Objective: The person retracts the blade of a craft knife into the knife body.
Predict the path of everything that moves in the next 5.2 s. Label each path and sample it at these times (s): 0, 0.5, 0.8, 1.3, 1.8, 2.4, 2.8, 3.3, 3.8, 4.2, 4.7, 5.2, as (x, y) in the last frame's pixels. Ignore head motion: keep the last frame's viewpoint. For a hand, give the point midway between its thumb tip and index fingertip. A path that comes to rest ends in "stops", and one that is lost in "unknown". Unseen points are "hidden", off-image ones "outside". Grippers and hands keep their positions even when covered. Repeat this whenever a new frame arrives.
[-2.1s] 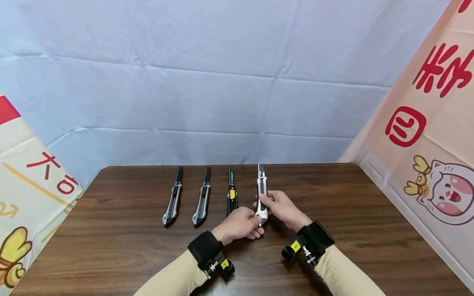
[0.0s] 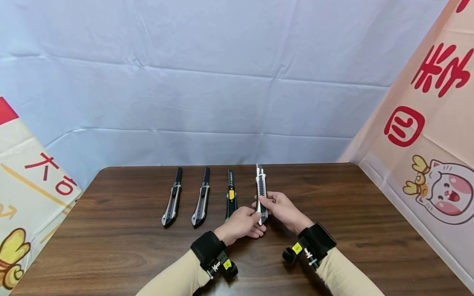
silver craft knife: (261, 197) (261, 198) (260, 197) (260, 197) (260, 197) (261, 197) (262, 199) (270, 202) (285, 200) (298, 197) (304, 197) (306, 197)
left hand: (268, 217) (268, 217) (267, 216) (267, 215) (266, 215) (268, 216) (271, 217) (277, 220) (282, 216) (283, 218) (280, 218) (276, 216)
right hand: (263, 197) (263, 198) (263, 198) (262, 197) (262, 198) (263, 199) (265, 200) (274, 202) (290, 200) (304, 198) (311, 198) (314, 198)

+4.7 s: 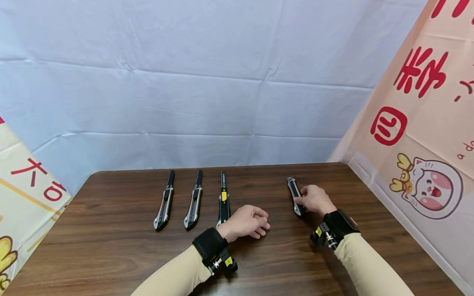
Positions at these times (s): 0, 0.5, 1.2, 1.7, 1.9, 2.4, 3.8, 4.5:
black craft knife with yellow slider: (224, 206) (224, 206) (224, 206) (224, 206) (224, 206) (225, 206) (235, 204) (240, 205)
left hand: (272, 218) (268, 216) (235, 204) (229, 207) (231, 208) (231, 208) (240, 208) (243, 213)
right hand: (302, 197) (305, 197) (295, 190) (258, 198) (252, 202) (247, 204) (240, 192) (242, 190)

